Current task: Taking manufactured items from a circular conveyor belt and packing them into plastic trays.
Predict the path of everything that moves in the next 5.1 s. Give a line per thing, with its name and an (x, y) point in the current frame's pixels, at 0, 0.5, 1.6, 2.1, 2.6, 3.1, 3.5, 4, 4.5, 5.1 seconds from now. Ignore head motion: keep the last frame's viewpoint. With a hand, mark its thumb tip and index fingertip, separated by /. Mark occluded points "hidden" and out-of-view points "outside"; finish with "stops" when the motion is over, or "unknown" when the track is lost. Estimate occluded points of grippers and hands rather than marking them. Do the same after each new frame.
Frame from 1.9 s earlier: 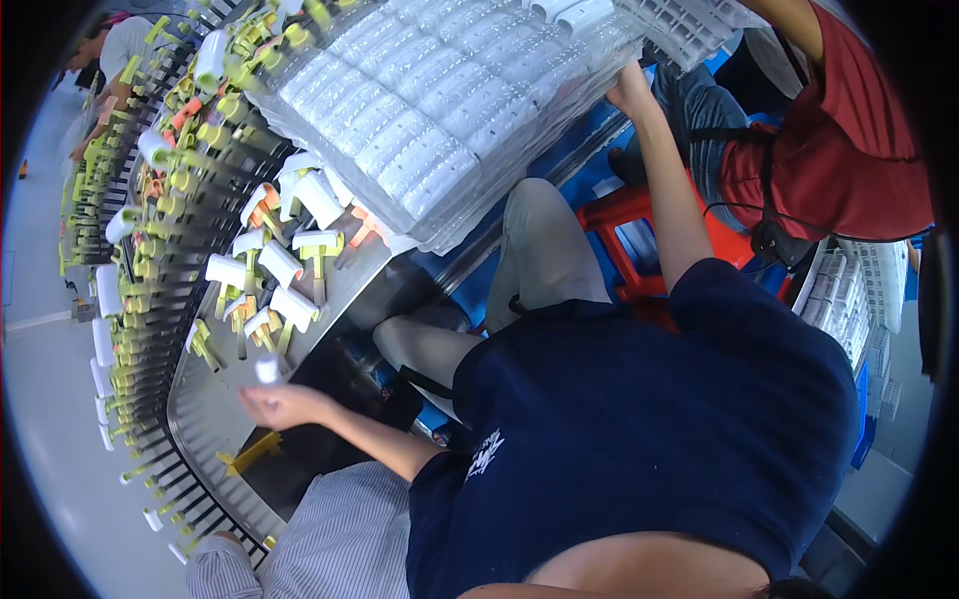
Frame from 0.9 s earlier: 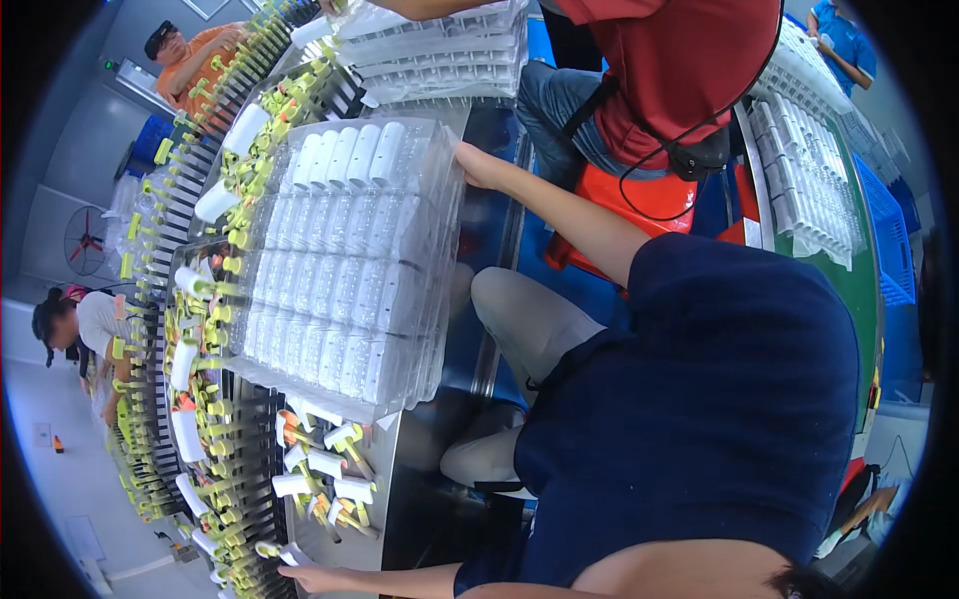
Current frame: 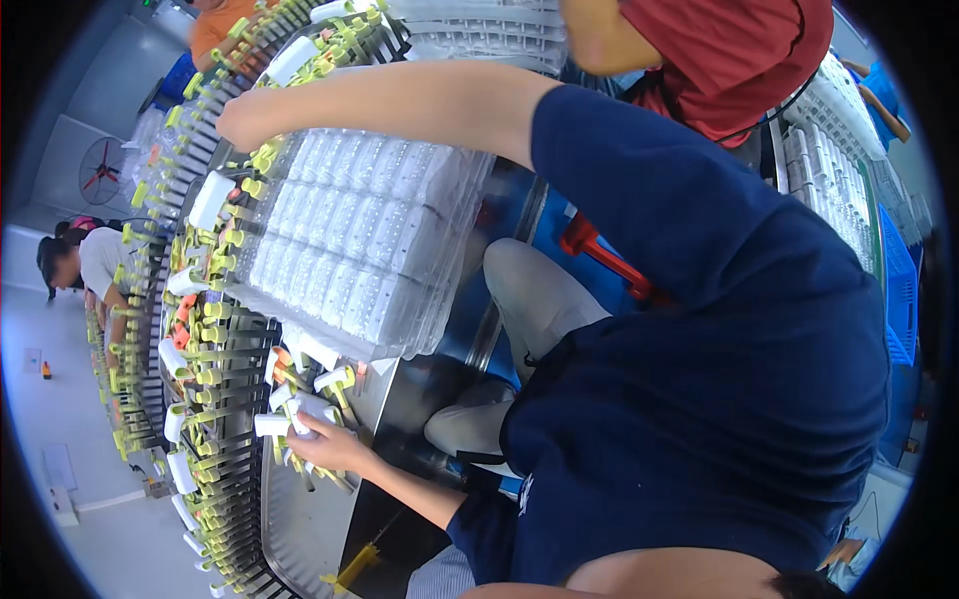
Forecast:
white plastic shell on green clip: (300, 421) (307, 457) hidden hidden hidden hidden hidden hidden hidden hidden
white plastic shell on green clip: (271, 425) (271, 425) (271, 425) (242, 454) (185, 495) (205, 535) hidden hidden hidden hidden
white plastic shell: hidden hidden (239, 397) (301, 283) (371, 233) (377, 239) (387, 226) (392, 187) (419, 171) (441, 165)
left hand: (297, 418)/(294, 428) (299, 449)/(298, 457) (307, 450)/(288, 448) (259, 468)/(258, 464) (198, 482)/(204, 490) (215, 518)/(227, 533) (228, 487)/(226, 486) (300, 211)/(273, 179) (253, 487)/(169, 470) (255, 556)/(215, 527)
right hand: (235, 145)/(237, 140) (179, 205)/(178, 206) (245, 410)/(241, 400) (314, 276)/(285, 274) (386, 224)/(356, 215) (390, 235)/(365, 222) (401, 229)/(380, 211) (406, 199)/(380, 169) (429, 172)/(408, 150) (451, 168)/(428, 152)

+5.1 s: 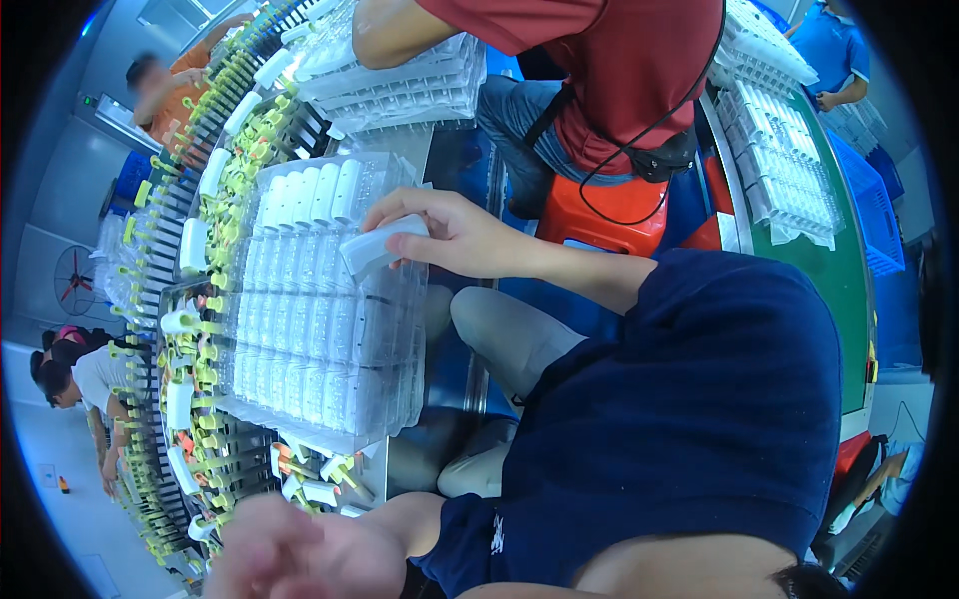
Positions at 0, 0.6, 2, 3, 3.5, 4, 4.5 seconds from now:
white plastic shell: (382, 246) (395, 236) (268, 392) (272, 396) stops
white plastic shell: (346, 190) (346, 190) (345, 182) (328, 178) (337, 174) (343, 167) (338, 177)
right hand: (392, 247)/(367, 234) (399, 247)/(377, 232) (281, 397)/(265, 380) (281, 396)/(277, 373) (288, 402)/(277, 378) (289, 395)/(272, 377) (286, 398)/(266, 380)

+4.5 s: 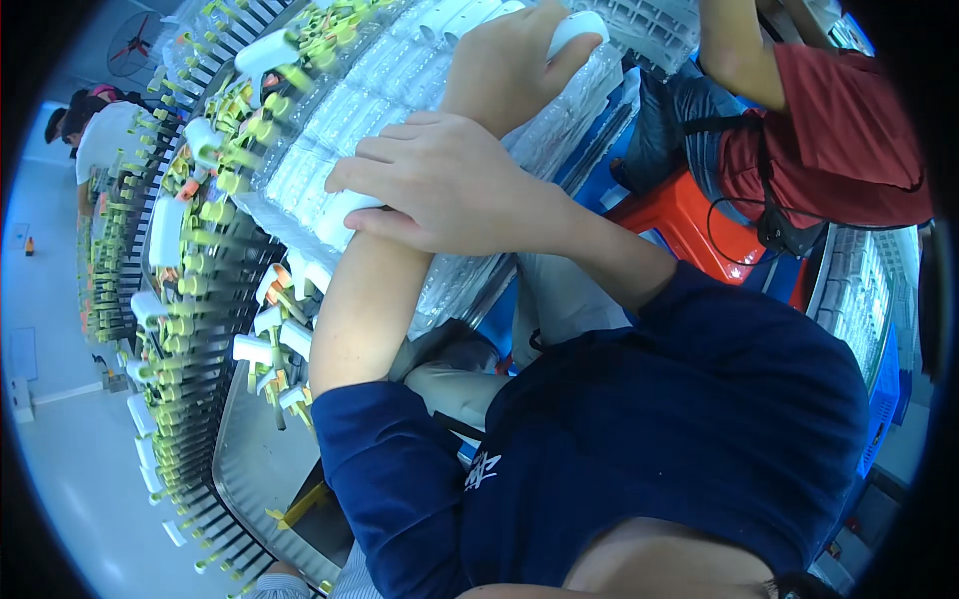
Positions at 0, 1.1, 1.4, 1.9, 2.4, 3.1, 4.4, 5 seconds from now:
white plastic shell: (352, 214) (344, 214) (337, 208) (463, 107) (487, 28) outside hidden hidden
white plastic shell: (577, 33) (563, 48) (533, 16) (298, 4) (240, 72) (174, 197) hidden hidden
white plastic shell: (525, 34) (525, 34) (525, 34) (525, 34) (525, 34) (525, 34) hidden (460, 4)
left hand: (599, 41)/(573, 25) (581, 54)/(560, 32) (553, 20)/(524, 2) outside/(316, 18) (272, 55)/(242, 68) (197, 182)/(164, 201) (369, 20)/(358, 18) (436, 11)/(412, 13)
right hand: (359, 224)/(346, 190) (357, 225)/(362, 193) (348, 220)/(348, 185) (479, 145)/(457, 74) (520, 39)/(502, 6) outside (447, 61)/(457, 32) (470, 61)/(487, 27)

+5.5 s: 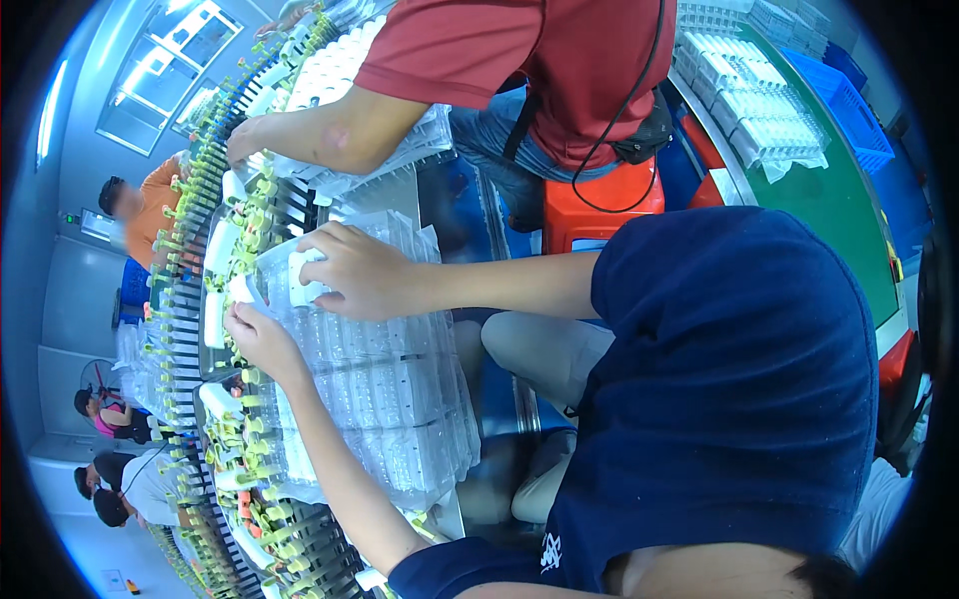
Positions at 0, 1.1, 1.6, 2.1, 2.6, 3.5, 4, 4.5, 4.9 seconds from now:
white plastic shell: (246, 297) hidden (315, 475) (329, 447) (329, 447) (326, 450) (328, 449) (328, 460) (331, 470)
white plastic shell: hidden hidden hidden hidden hidden hidden (336, 276) (299, 298) (274, 343)
left hand: (239, 302)/(244, 303) (326, 574)/(264, 544) (312, 498)/(277, 487) (315, 449)/(315, 434) (315, 451)/(323, 439) (315, 456)/(317, 441) (316, 449)/(313, 433) (317, 458)/(318, 438) (316, 458)/(311, 439)
right hand: (325, 304)/(312, 285) (324, 300)/(314, 285) (325, 298)/(314, 281) (325, 302)/(315, 285) (324, 303)/(315, 284) (323, 302)/(316, 285) (353, 287)/(330, 275) (285, 317)/(300, 279) (213, 362)/(212, 359)

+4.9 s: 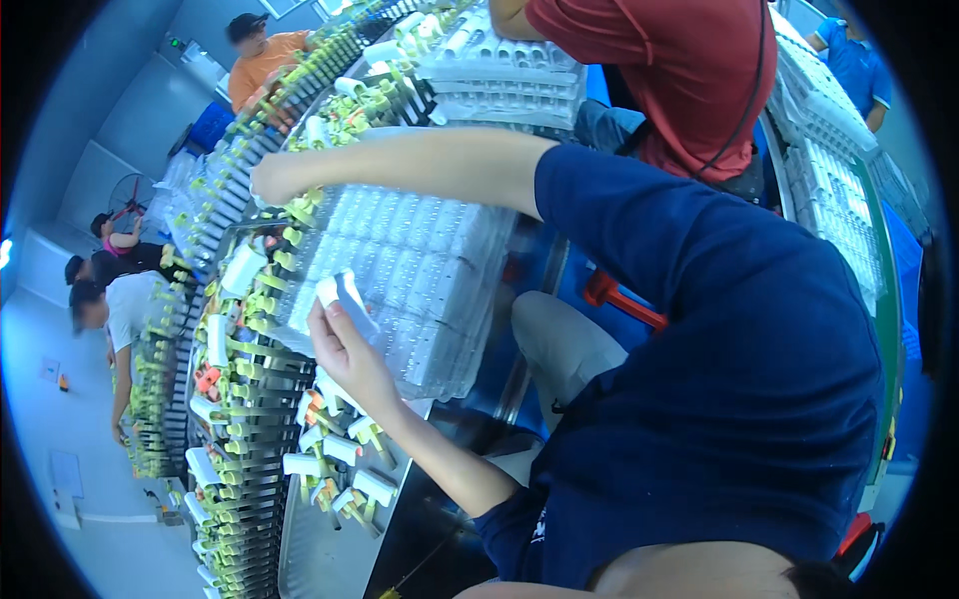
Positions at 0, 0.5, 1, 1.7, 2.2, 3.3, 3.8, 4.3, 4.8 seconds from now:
white plastic shell: (346, 304) (353, 296) (359, 281) (355, 297) (352, 304) stops
white plastic shell: (349, 185) (293, 221) (242, 259) hidden hidden hidden hidden hidden hidden
left hand: (331, 296)/(334, 281) (343, 310)/(343, 299) (350, 288)/(349, 279) (345, 300)/(343, 289) (340, 306)/(342, 298) stops
right hand: (275, 182)/(274, 181) (350, 295)/(341, 277) (270, 257)/(265, 237) (391, 189)/(405, 162) (394, 183)/(405, 163) stops

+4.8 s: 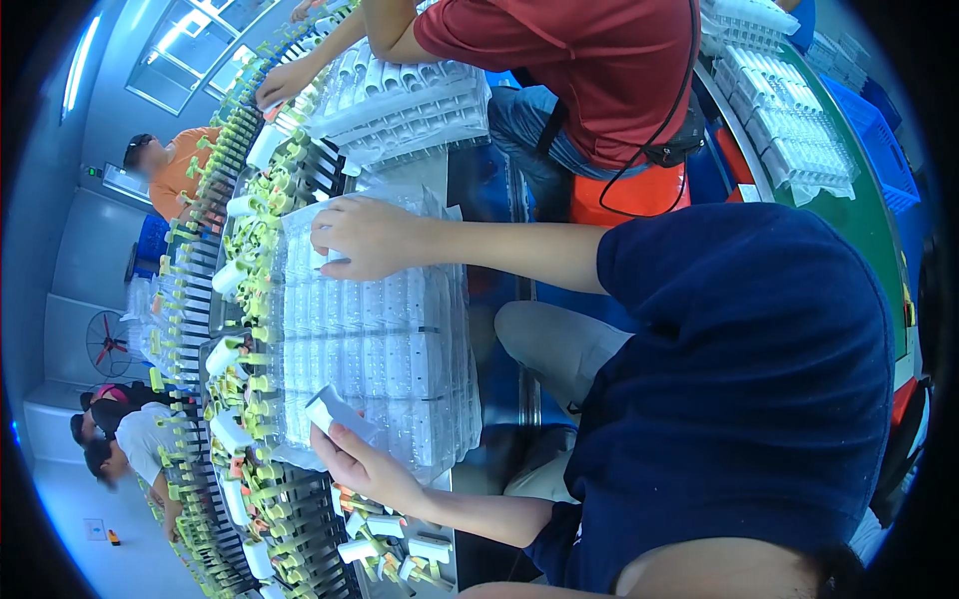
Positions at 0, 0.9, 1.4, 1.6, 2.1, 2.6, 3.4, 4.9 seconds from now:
right hand: (327, 275)/(329, 253) (331, 270)/(333, 251) (328, 267)/(328, 250) (328, 266)/(329, 249) (331, 263)/(332, 247) (329, 265)/(330, 245) (329, 266)/(331, 245) (266, 222)/(251, 205)

